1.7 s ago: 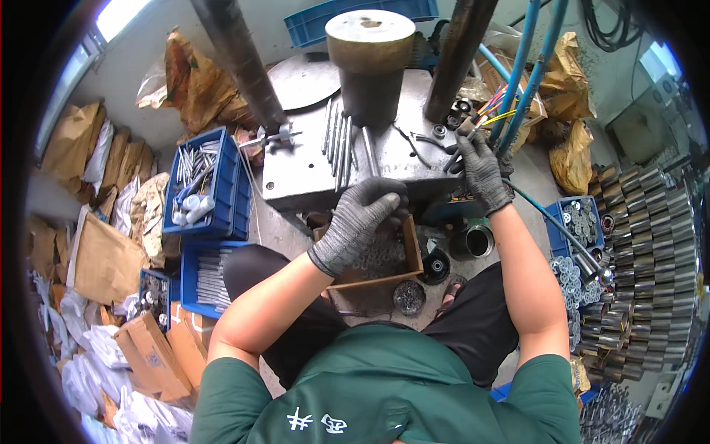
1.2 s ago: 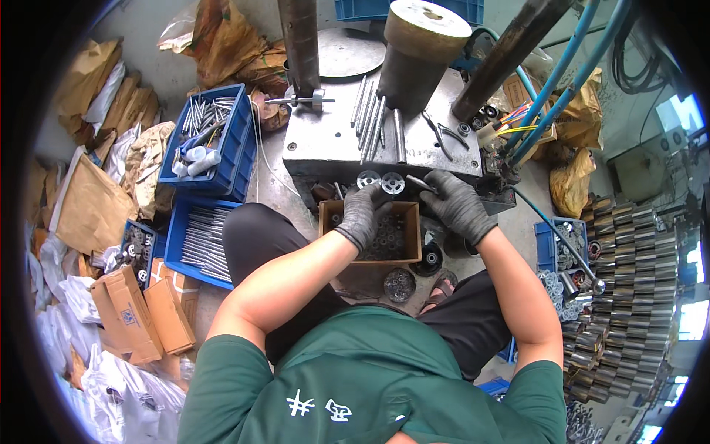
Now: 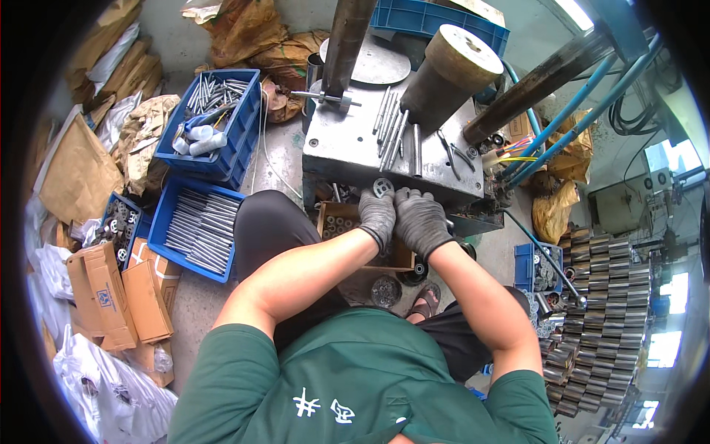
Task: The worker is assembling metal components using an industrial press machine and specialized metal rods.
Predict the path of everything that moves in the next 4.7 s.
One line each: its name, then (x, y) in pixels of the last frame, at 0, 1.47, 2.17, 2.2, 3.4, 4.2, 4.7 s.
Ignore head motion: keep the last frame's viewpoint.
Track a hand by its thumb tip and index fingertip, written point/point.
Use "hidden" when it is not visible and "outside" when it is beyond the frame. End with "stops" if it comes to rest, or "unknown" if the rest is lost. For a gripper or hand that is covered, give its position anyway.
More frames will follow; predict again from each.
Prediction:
steel shaft with small gear: (427, 213) (417, 194) (445, 233) (445, 233) (419, 205) (418, 206) (417, 186)
round metal rotor with holes: hidden hidden (454, 209) (455, 208) (498, 69) (478, 46) (478, 46)
steel sleeve tube: (416, 150) (416, 150) (416, 150) (416, 150) (418, 148) (418, 150) (440, 153)
left hand: (390, 192)/(378, 191) (394, 191)/(383, 185) (429, 257)/(433, 247) (428, 257)/(431, 247) (424, 206)/(425, 200) (426, 207)/(423, 192) (416, 200)/(425, 174)
right hand: (398, 211)/(402, 197) (408, 197)/(415, 198) (469, 214)/(456, 200) (468, 213)/(456, 199) (496, 75)/(501, 66) (549, 219)/(552, 213) (576, 264)/(579, 262)

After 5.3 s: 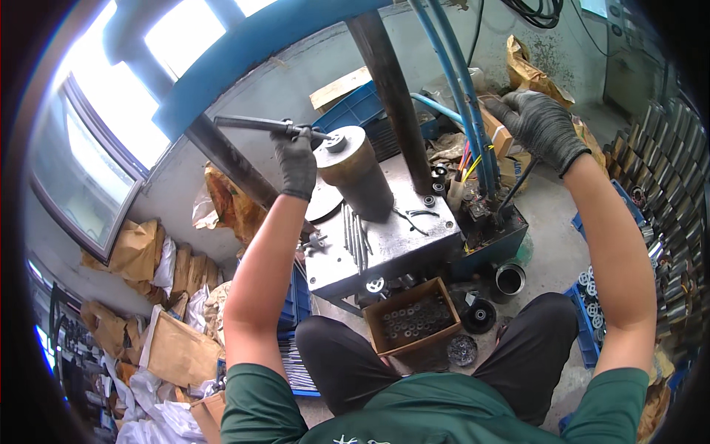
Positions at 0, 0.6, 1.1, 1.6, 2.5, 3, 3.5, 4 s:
steel shaft with small gear: (304, 132) (328, 121) (326, 122) (330, 124) (328, 121) (329, 115) stops
steel sleeve tube: (250, 123) (303, 72) (294, 78) (304, 77) (290, 84) (309, 78) stops
blue press lever with ball knob: (521, 181) (525, 185) (538, 227) (535, 234) (535, 235) (531, 234) (534, 251) (534, 251)
left hand: (307, 129)/(291, 122) (329, 115)/(322, 102) (328, 115)/(317, 106) (333, 119)/(320, 106) (328, 117)/(329, 113) (333, 113)/(336, 111) stops
right hand: (487, 104)/(508, 106) (515, 118)/(509, 102) (562, 233)/(554, 219) (559, 274)/(549, 258) (560, 269)/(550, 251) (560, 269)/(550, 249) (557, 305)/(562, 301) (553, 304)/(564, 303)

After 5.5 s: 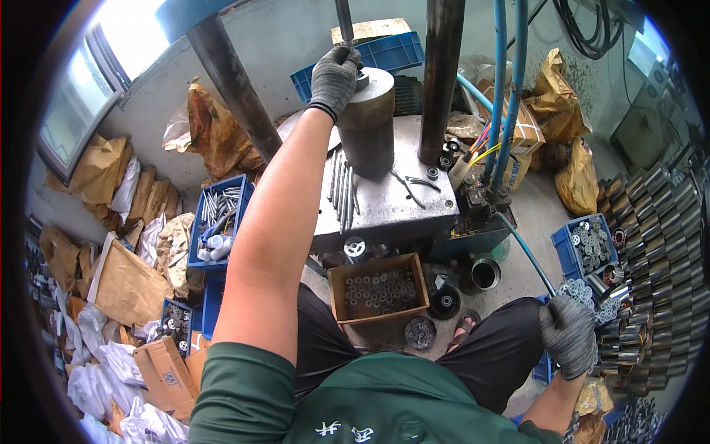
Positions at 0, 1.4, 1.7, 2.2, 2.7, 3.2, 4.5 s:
steel shaft with small gear: (353, 55) (350, 56) (351, 54) (351, 68) stops
steel sleeve tube: (344, 20) (342, 20) (345, 26) (346, 32) (348, 34) (348, 33) (370, 42)
blue press lever with ball knob: (530, 256) (530, 251) (532, 254) (530, 258) (532, 252) (534, 257) (537, 177)
left hand: (357, 51)/(362, 53) (356, 53)/(359, 55) (356, 51)/(359, 54) (348, 45)/(352, 49) (349, 48)/(354, 52) (349, 52)/(355, 53) (366, 69)/(363, 58)
right hand: (545, 311)/(551, 313) (547, 306)/(545, 293) (548, 311)/(546, 296) (539, 319)/(544, 316) (546, 308)/(546, 297) (545, 322)/(545, 315) (549, 91)/(563, 97)

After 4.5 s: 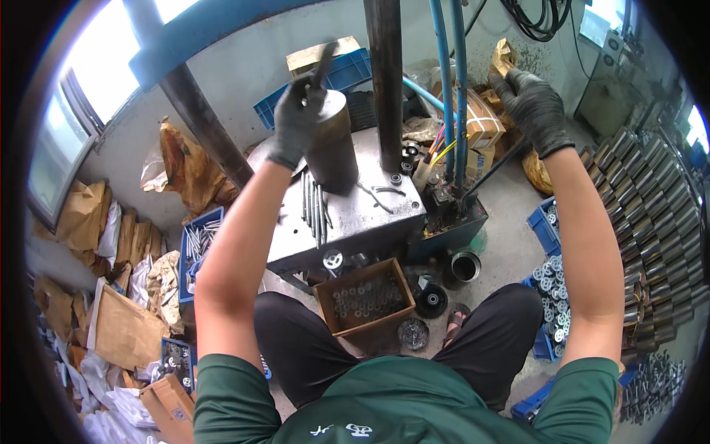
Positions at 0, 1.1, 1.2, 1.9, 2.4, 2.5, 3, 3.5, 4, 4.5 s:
steel shaft with small gear: (309, 94) (368, 270) (368, 262) (258, 200) stops
round metal rotor with holes: (309, 104) (373, 294) (364, 293) (271, 195) stops
steel sleeve tube: (324, 64) (351, 212) stops
blue press lever with ball knob: (498, 164) (519, 227) stops
left hand: (322, 91)/(318, 81) (377, 250)/(384, 264) (379, 263)/(381, 264) (246, 198)/(250, 199) (280, 201)/(281, 202) (300, 208)/(297, 204) (329, 226)/(327, 201) (331, 237)/(334, 213) (323, 246)/(325, 233) (323, 248)/(332, 240)
right hand: (493, 81)/(508, 85) (450, 269)/(450, 263) (447, 276)/(445, 270) (438, 284)/(436, 278) (426, 253)/(421, 244) (422, 245)/(415, 237) (414, 269)/(403, 263) (410, 303)/(406, 300) (378, 321)/(376, 319) (385, 319)/(384, 316)

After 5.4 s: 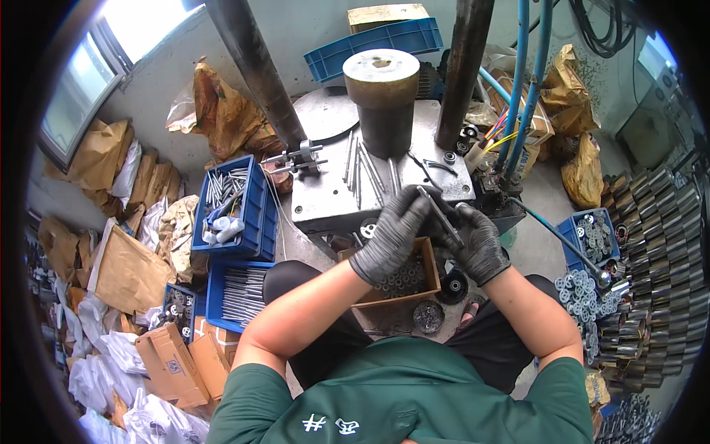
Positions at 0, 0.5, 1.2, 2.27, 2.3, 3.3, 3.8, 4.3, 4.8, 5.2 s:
round metal rotor with holes: (369, 230) (369, 230) (369, 230) (369, 230) (369, 230) (381, 121) (388, 62) (385, 60) stops
steel shaft: (440, 216) (438, 233) (443, 231) (477, 158) (480, 160) (494, 192) (495, 206) (493, 202) (447, 247) (405, 243)
small metal gear ring: (458, 214) (449, 211) (454, 210) (478, 156) (481, 158) (493, 190) (490, 202) (462, 221) (437, 237) (398, 233)
left hand: (429, 201)/(436, 197) (444, 254)/(445, 242) (443, 259)/(438, 248) (422, 253)/(421, 250) (421, 255)/(420, 253) (423, 165)/(422, 144) (398, 85)/(378, 48) (414, 92)/(396, 58) (445, 261)/(445, 248) (407, 251)/(407, 248)
right hand: (462, 210)/(458, 208) (450, 217)/(447, 206) (461, 203)/(452, 200) (468, 161)/(464, 151) (472, 158)/(468, 148) (497, 184)/(490, 171) (488, 199)/(478, 184) (481, 213)/(480, 195) (459, 232)/(460, 217) (473, 247)/(459, 223)

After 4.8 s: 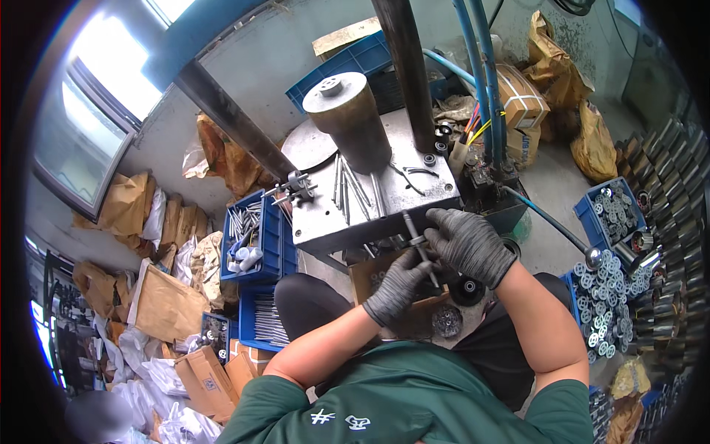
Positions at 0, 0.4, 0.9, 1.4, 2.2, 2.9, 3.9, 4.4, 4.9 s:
steel sleeve tube: (378, 194) (378, 194) (377, 195) (288, 145) (285, 28) (301, 19) (310, 25) (313, 31) (318, 41)
blue press lever with ball knob: (549, 219) (549, 219) (531, 205) (537, 179) (534, 156) (534, 209) (538, 229) (538, 230) (539, 224)
steel shaft: (420, 250) (395, 251) (395, 235) (331, 172) (321, 71) (325, 68) stops
small metal gear ring: (417, 241) (392, 242) (394, 230) (365, 166) (315, 61) (321, 59) (329, 65) stops
left hand: (431, 264)/(434, 251) (402, 259)/(404, 255) (397, 229)/(399, 227) (343, 174)/(319, 146) (319, 61)/(311, 51) (328, 57)/(319, 48) (332, 61)/(332, 64) stops
right hand: (432, 232)/(434, 218) (445, 246)/(428, 223) (544, 235)/(548, 228) (552, 127)/(550, 113) (532, 82)/(534, 70) (552, 252)/(551, 229) (550, 286)/(556, 286) (550, 285)/(558, 287) (554, 276)/(558, 267)

